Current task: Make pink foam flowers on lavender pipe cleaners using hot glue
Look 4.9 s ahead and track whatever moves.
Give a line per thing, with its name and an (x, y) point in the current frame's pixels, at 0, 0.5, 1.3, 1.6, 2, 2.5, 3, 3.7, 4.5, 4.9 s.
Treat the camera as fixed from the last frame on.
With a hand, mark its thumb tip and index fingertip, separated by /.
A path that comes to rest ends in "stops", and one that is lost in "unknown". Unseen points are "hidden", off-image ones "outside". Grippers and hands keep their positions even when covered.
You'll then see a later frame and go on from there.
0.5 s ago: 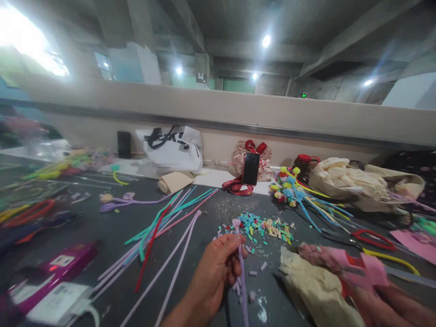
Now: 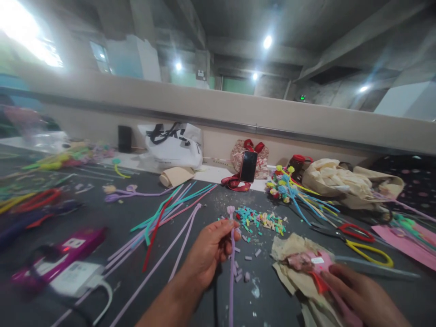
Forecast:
lavender pipe cleaner with flower head: (233, 256) (220, 260) (225, 257) (224, 257) (230, 253) (233, 253) (236, 254) (237, 260) (235, 262) (236, 268)
left hand: (234, 223)/(238, 227) (229, 228)/(232, 235) (232, 229)/(235, 238) (232, 230)/(235, 241) (234, 232)/(237, 240) (235, 233)/(238, 243) (240, 235)/(239, 249) (243, 240)/(238, 257) (241, 246)/(240, 254) (242, 253)/(245, 262)
right hand: (325, 276)/(327, 284) (257, 268)/(250, 279) (249, 252)/(245, 258) (242, 257)/(236, 259) (245, 240)/(241, 236) (248, 234)/(243, 232) (243, 239)/(243, 245) (242, 243)/(243, 251) (250, 241)/(251, 248) (257, 239)/(256, 246)

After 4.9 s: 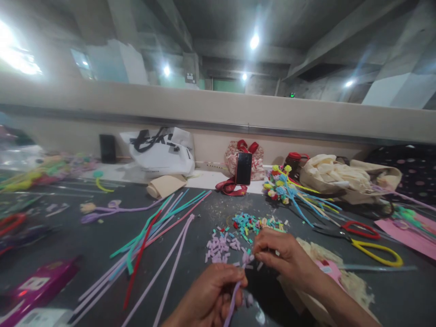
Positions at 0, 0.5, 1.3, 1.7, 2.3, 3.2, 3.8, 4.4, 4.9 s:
lavender pipe cleaner with flower head: (236, 292) (237, 296) (236, 297) (235, 296) (238, 287) (236, 280) (236, 274) stops
left hand: (242, 272)/(246, 284) (244, 278)/(248, 292) (245, 280)/(250, 295) (243, 278)/(247, 292) (246, 275)/(246, 293) (241, 261)/(242, 284) (238, 258)/(242, 268) (239, 263)/(243, 266) (239, 259)/(238, 266)
right hand: (257, 256)/(257, 264) (254, 262)/(253, 270) (253, 261)/(251, 272) (256, 258)/(247, 263) (252, 282)/(241, 254) (261, 241)/(251, 240) unknown

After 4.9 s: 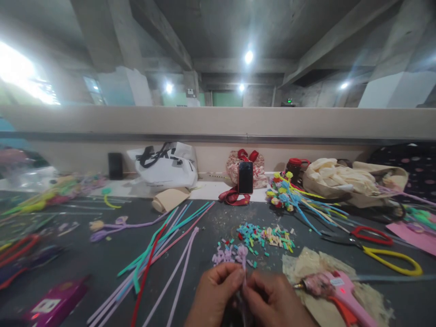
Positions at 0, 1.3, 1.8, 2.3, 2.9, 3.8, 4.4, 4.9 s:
lavender pipe cleaner with flower head: (244, 289) (226, 304) (231, 304) (237, 296) (241, 296) (240, 299) (265, 318) (338, 312)
pink hot glue gun: (339, 287) (339, 287) (339, 287) (339, 287) (339, 287) (339, 287) (339, 287) (352, 286)
small lavender foam piece: hidden hidden (249, 289) (248, 273) (246, 274) (246, 274) (273, 299) hidden
left hand: (244, 272)/(244, 280) (236, 264)/(236, 284) (240, 267)/(239, 286) (242, 268)/(243, 284) (247, 272)/(245, 290) (245, 272)/(245, 299) (276, 294)/(275, 313) (340, 324)/outside
right hand: (243, 285)/(246, 308) (259, 308)/(252, 315) (254, 290)/(253, 293) (250, 274)/(250, 274) (246, 273)/(247, 279) (246, 274)/(247, 283) (377, 308)/(376, 315) (374, 311)/(367, 310)

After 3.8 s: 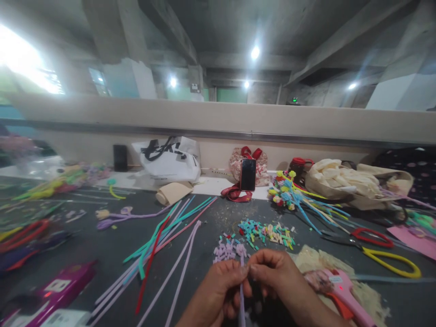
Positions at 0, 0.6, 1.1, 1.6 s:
lavender pipe cleaner with flower head: (242, 289) (265, 308) (336, 306) (325, 297)
pink hot glue gun: (339, 285) (339, 285) (349, 283) (411, 253)
small lavender foam piece: (248, 266) (273, 291) hidden hidden
left hand: (247, 264)/(246, 290) (276, 286)/(275, 303) (337, 318)/outside (330, 310)/(327, 316)
right hand: (247, 266)/(248, 275) (374, 305)/(373, 312) (371, 308)/(364, 307) (407, 268)/(400, 260)

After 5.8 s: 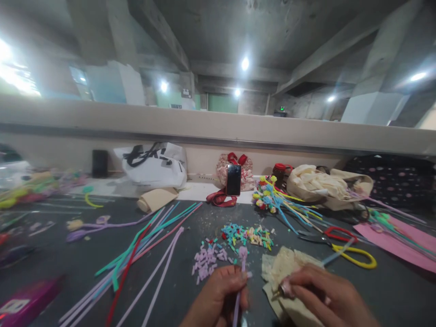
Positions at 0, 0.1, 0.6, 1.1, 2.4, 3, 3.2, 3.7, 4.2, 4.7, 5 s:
pink hot glue gun: (307, 292) (307, 290) (311, 279) stops
small lavender foam piece: (249, 274) (252, 278) (252, 279) (258, 268) (250, 276) (253, 277) (253, 273) (250, 271) (253, 274) (256, 273) (254, 277)
left hand: (245, 273)/(242, 296) (248, 275)/(248, 303) (248, 276)/(250, 302) (244, 265)/(245, 291) (250, 273)/(249, 297) (249, 273)/(248, 296) (252, 273)/(251, 300) (248, 270)/(249, 298) (251, 270)/(252, 290) (249, 271)/(251, 295) (252, 273)/(252, 292)
right hand: (295, 294)/(291, 299) (274, 286)/(267, 287) (260, 286)/(251, 280) (258, 267)/(260, 276) (254, 279)/(255, 285) (252, 281)/(251, 282) (255, 276)/(254, 278) (254, 266)/(253, 271) (253, 271)/(256, 288) (256, 270)/(260, 282) (252, 274)/(258, 290)

